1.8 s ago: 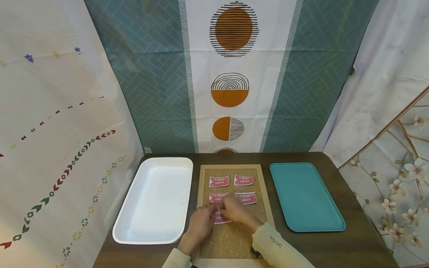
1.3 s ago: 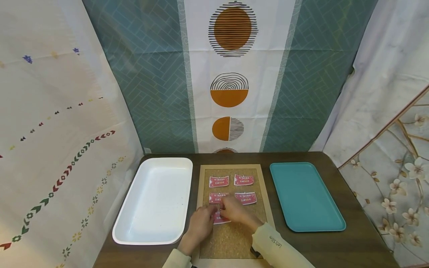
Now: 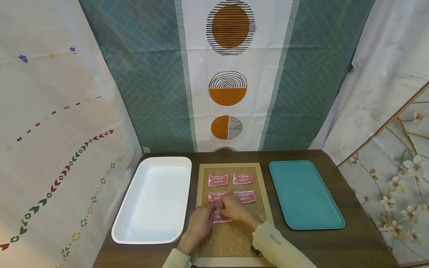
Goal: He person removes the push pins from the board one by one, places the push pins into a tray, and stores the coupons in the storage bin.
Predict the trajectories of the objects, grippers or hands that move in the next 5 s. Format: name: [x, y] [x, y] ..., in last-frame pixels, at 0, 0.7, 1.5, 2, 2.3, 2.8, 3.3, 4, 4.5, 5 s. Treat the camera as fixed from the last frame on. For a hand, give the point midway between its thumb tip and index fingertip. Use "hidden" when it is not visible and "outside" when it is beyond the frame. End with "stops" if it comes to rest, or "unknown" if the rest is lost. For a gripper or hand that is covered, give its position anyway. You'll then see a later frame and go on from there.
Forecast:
pink coupon: [219, 216] [219, 216] [219, 216] [220, 215] [219, 213] [217, 207] [212, 200] [195, 193] [183, 191] [177, 190]
small push pin: hidden hidden hidden [221, 202] [223, 204] [231, 203] [238, 200] [251, 199] [261, 198] [270, 199]
left hand: [213, 214] [212, 214] [212, 214] [212, 213] [212, 210] [208, 205] [202, 199] [185, 193] [173, 191] [167, 191]
right hand: [218, 210] [218, 210] [217, 210] [218, 206] [222, 207] [230, 204] [237, 202] [251, 200] [259, 200] [269, 200]

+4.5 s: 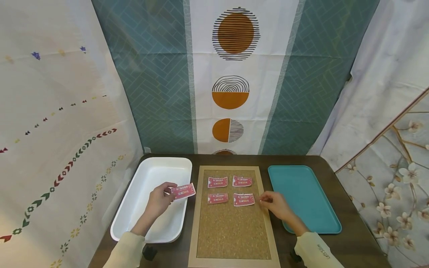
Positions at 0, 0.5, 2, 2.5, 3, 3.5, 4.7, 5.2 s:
pink coupon: [183, 191] [178, 190] [173, 198] [173, 202] stops
small push pin: [260, 200] [269, 202] [282, 205] [282, 205] hidden hidden [283, 203] [283, 203]
left hand: [173, 191] [167, 191] [164, 198] [164, 202] [169, 195] [181, 187] [210, 193] [209, 197]
right hand: [258, 202] [268, 203] [281, 206] [281, 206] [267, 194] [251, 189] [221, 193] [216, 195]

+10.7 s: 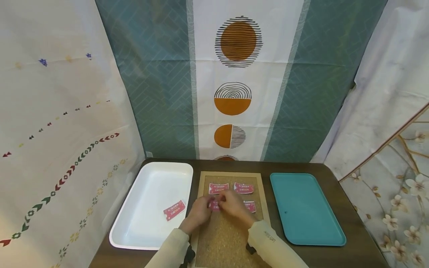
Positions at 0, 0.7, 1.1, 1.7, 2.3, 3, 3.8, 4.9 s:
pink coupon: [215, 204] [210, 195] [206, 190] [196, 189] [185, 191] [176, 196] [174, 204] [174, 207]
small push pin: [219, 201] [236, 201] [243, 202] [254, 202] [263, 202] [275, 202] [282, 208] hidden
left hand: [212, 204] [204, 192] [199, 188] [190, 187] [178, 189] [169, 196] [166, 206] [186, 187]
right hand: [217, 203] [235, 201] [241, 203] [252, 205] [261, 203] [274, 204] [282, 208] [256, 195]

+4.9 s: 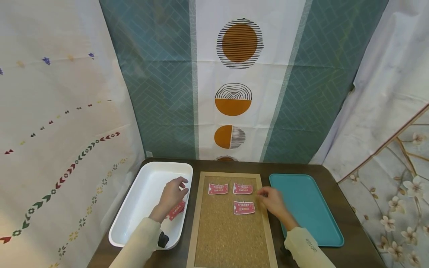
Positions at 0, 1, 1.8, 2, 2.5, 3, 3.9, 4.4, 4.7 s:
left hand: [186, 187] [206, 187] [210, 189] stops
right hand: [256, 196] [232, 188] [223, 185] [221, 185] [217, 184] stops

